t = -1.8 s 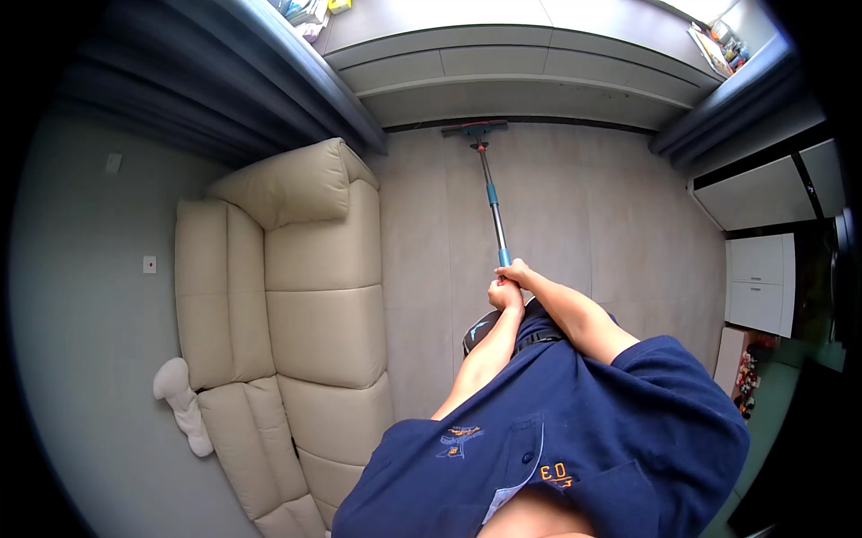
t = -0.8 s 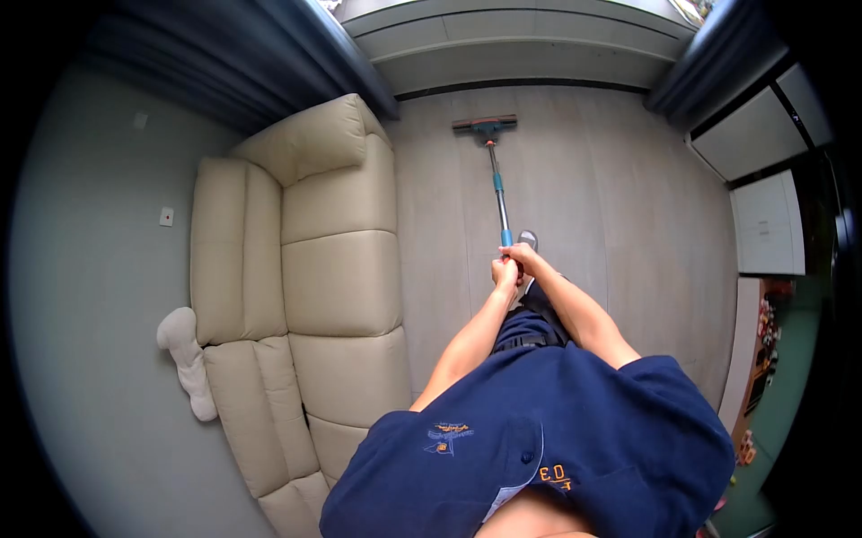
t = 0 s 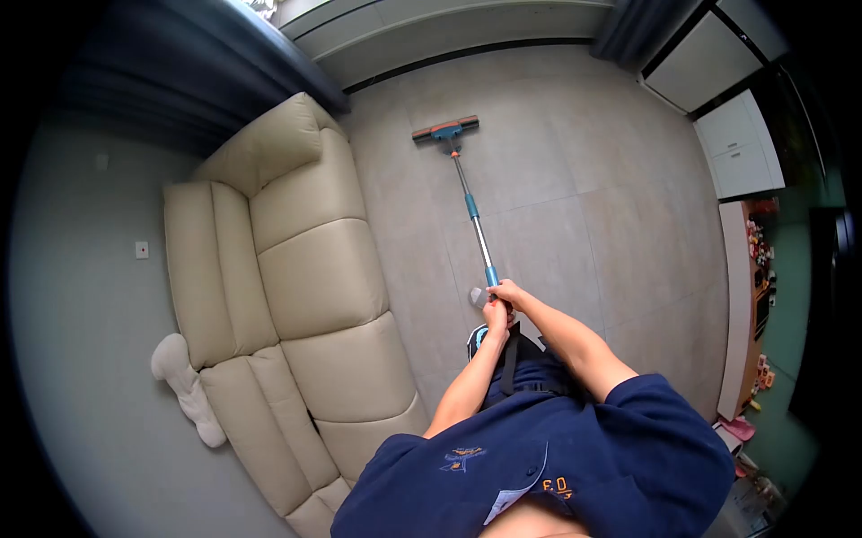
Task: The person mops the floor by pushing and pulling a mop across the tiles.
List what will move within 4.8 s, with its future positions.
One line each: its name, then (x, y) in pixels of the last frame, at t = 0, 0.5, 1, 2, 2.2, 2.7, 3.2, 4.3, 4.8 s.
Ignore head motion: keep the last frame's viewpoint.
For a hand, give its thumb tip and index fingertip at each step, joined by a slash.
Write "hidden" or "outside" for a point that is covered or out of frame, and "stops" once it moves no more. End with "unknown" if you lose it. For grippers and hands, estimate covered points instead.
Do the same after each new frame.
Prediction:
blue and orange sponge mop: (471, 206) (498, 257) (526, 352) (530, 429) (535, 427) (539, 438) (546, 470) (555, 518) (543, 532)
left hand: (501, 292)/(502, 304) (519, 336)/(521, 347) (536, 420)/(538, 427) (539, 478)/(541, 481) (545, 478)/(547, 478) (549, 480)/(551, 479) (550, 506)/(554, 507) outside outside
right hand: (485, 289)/(487, 292) (505, 330)/(506, 334) (525, 415)/(524, 413) (531, 470)/(532, 466) (536, 467)/(536, 464) (543, 471)/(542, 470) (544, 500)/(544, 497) outside outside

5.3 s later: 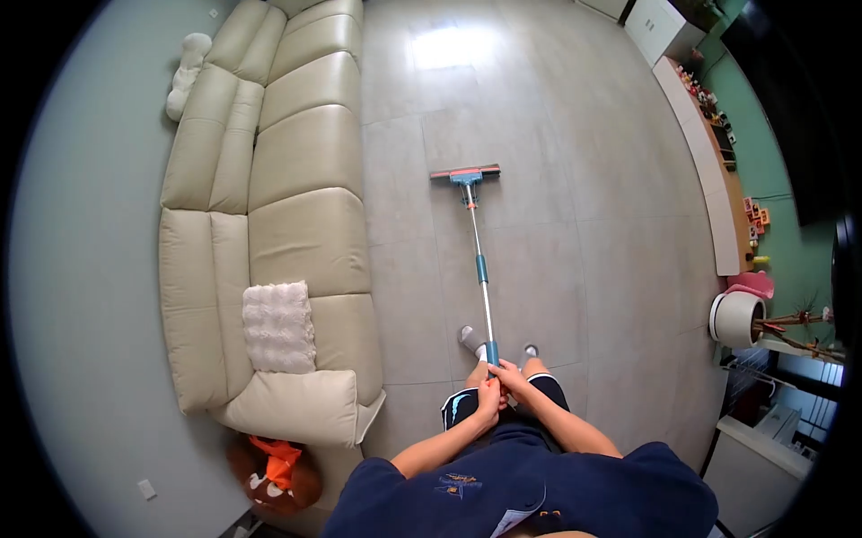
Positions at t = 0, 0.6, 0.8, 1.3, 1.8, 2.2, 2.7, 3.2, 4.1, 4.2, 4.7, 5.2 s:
blue and orange sponge mop: (481, 268) (508, 331) (520, 374) (529, 370) (511, 475) (502, 535) (507, 534) outside outside outside outside outside
left hand: (501, 374)/(502, 382) (515, 409)/(517, 420) (529, 457)/(529, 463) (554, 449)/(555, 453) outside outside outside outside outside outside outside outside
right hand: (490, 366)/(490, 369) (502, 398)/(502, 404) (516, 442)/(513, 448) (533, 403)/(529, 408) (511, 477)/(503, 489) (502, 536)/outside (507, 524)/(508, 526) (528, 512)/(528, 521) outside outside outside outside

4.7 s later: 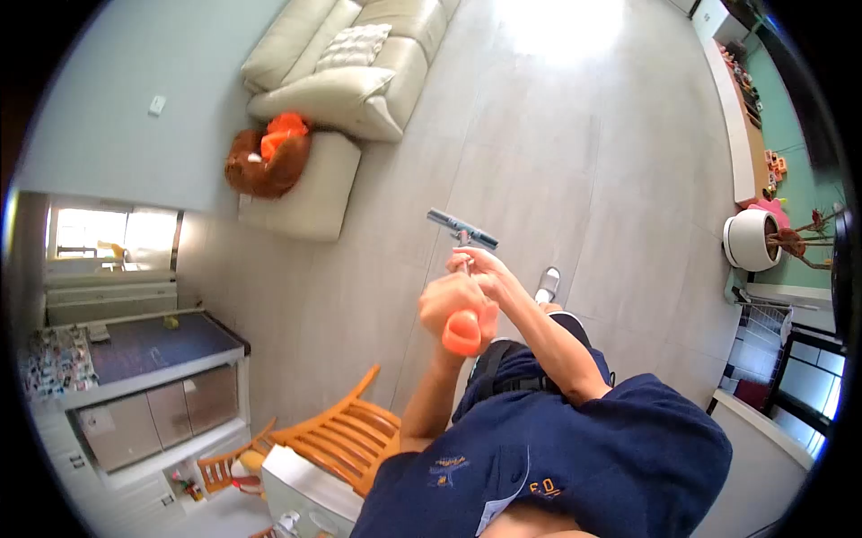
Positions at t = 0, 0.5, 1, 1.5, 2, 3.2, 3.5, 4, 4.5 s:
blue and orange sponge mop: (465, 265) (538, 182) (488, 342) (486, 365) (517, 314) (522, 306) (532, 259) (562, 220) (578, 206)
left hand: (493, 303)/(480, 309) (512, 313)/(503, 295) (445, 459)/(437, 456) (447, 481)/(444, 478) (485, 418)/(482, 418) (523, 317)/(519, 320) (536, 266)/(530, 273) (564, 235)/(559, 240) (565, 281)/(564, 280)
right hand: (455, 249)/(466, 252) (512, 214)/(514, 218) (465, 373)/(467, 376) (458, 396)/(463, 397) (497, 345)/(498, 350) (522, 284)/(522, 289) (532, 235)/(531, 240) (552, 291)/(538, 298) (567, 279)/(562, 290)

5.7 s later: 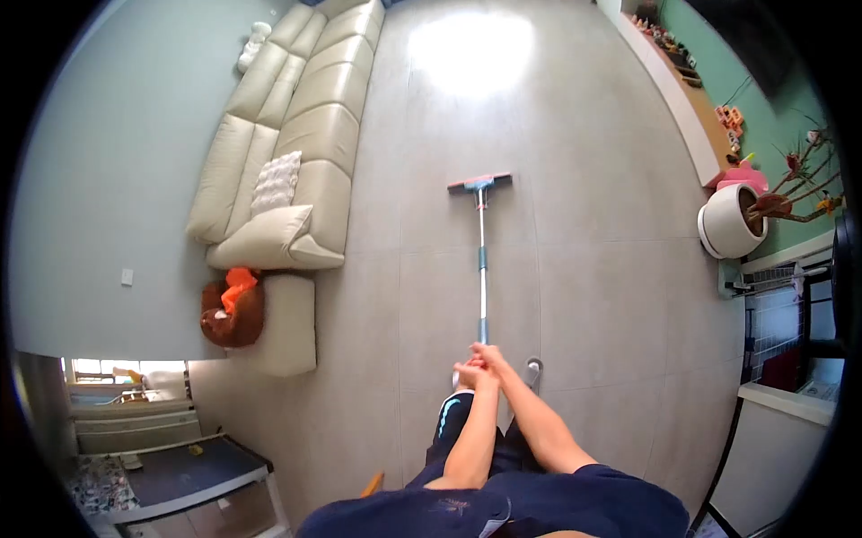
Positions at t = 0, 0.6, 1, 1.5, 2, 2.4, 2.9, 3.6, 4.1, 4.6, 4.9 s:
blue and orange sponge mop: (482, 257) (431, 183) (443, 198) (469, 216) (451, 177) (423, 137) (436, 130) (438, 78) (448, 37) (434, 23) (432, 8)
left hand: (455, 363)/(471, 358) (383, 257)/(394, 260) (404, 288)/(415, 290) (463, 330)/(474, 327) (435, 267)/(443, 262) (404, 202)/(415, 202) (431, 205)/(437, 200) (430, 124)/(432, 121) (442, 65)/(443, 64) (420, 45)/(421, 43) (431, 25)/(432, 23)
right hand: (471, 345)/(478, 350) (387, 235)/(390, 243) (418, 271)/(427, 276) (471, 280)/(474, 293) (444, 241)/(449, 253) (420, 194)/(423, 203) (433, 184)/(439, 189) (435, 120)/(440, 123) (443, 65)/(447, 69) (424, 48)/(427, 49) (434, 26)/(438, 26)

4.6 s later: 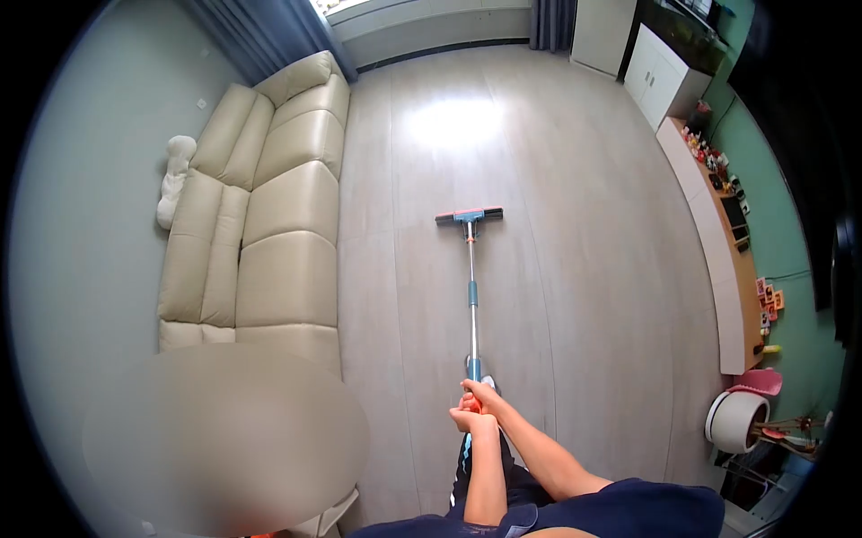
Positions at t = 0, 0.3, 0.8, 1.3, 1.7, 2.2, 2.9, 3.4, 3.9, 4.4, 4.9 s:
blue and orange sponge mop: (473, 295) (464, 234) (459, 185) (445, 122) (437, 96) (432, 70) (409, 47) (421, 34) (427, 18) (427, 14) (411, 14)
left hand: (461, 406)/(464, 406) (478, 344)/(481, 342) (449, 266)/(452, 263) (438, 178)/(442, 173) (427, 143)/(429, 139) (436, 105)/(438, 102) (403, 72)/(405, 68) (421, 55)/(422, 52) (427, 34)/(428, 32) (423, 30)/(423, 28) (400, 27)/(400, 26)
right hand: (462, 385)/(469, 391) (476, 317)/(486, 321) (475, 261)/(477, 265) (439, 180)/(446, 181) (429, 142)/(435, 144) (438, 103)/(442, 105) (408, 75)/(412, 74) (424, 56)/(427, 55) (425, 35)/(427, 36) (425, 31)/(429, 31) (402, 30)/(404, 31)

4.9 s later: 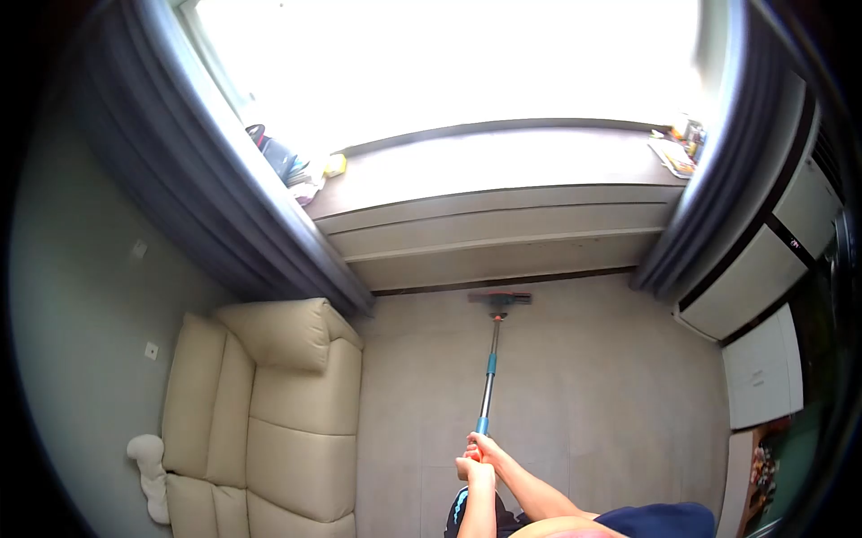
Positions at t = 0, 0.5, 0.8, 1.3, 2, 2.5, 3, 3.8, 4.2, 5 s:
blue and orange sponge mop: (492, 366) (492, 357) (505, 358) (526, 390) (541, 484) outside outside outside outside outside
left hand: (467, 458)/(468, 458) (485, 450)/(484, 450) (512, 465)/(512, 463) (524, 474)/(533, 476) (548, 509)/(547, 514) outside unknown
right hand: (468, 439)/(471, 442) (483, 429)/(488, 431) (507, 439)/(511, 441) (522, 467)/(526, 472) outside outside outside outside outside outside

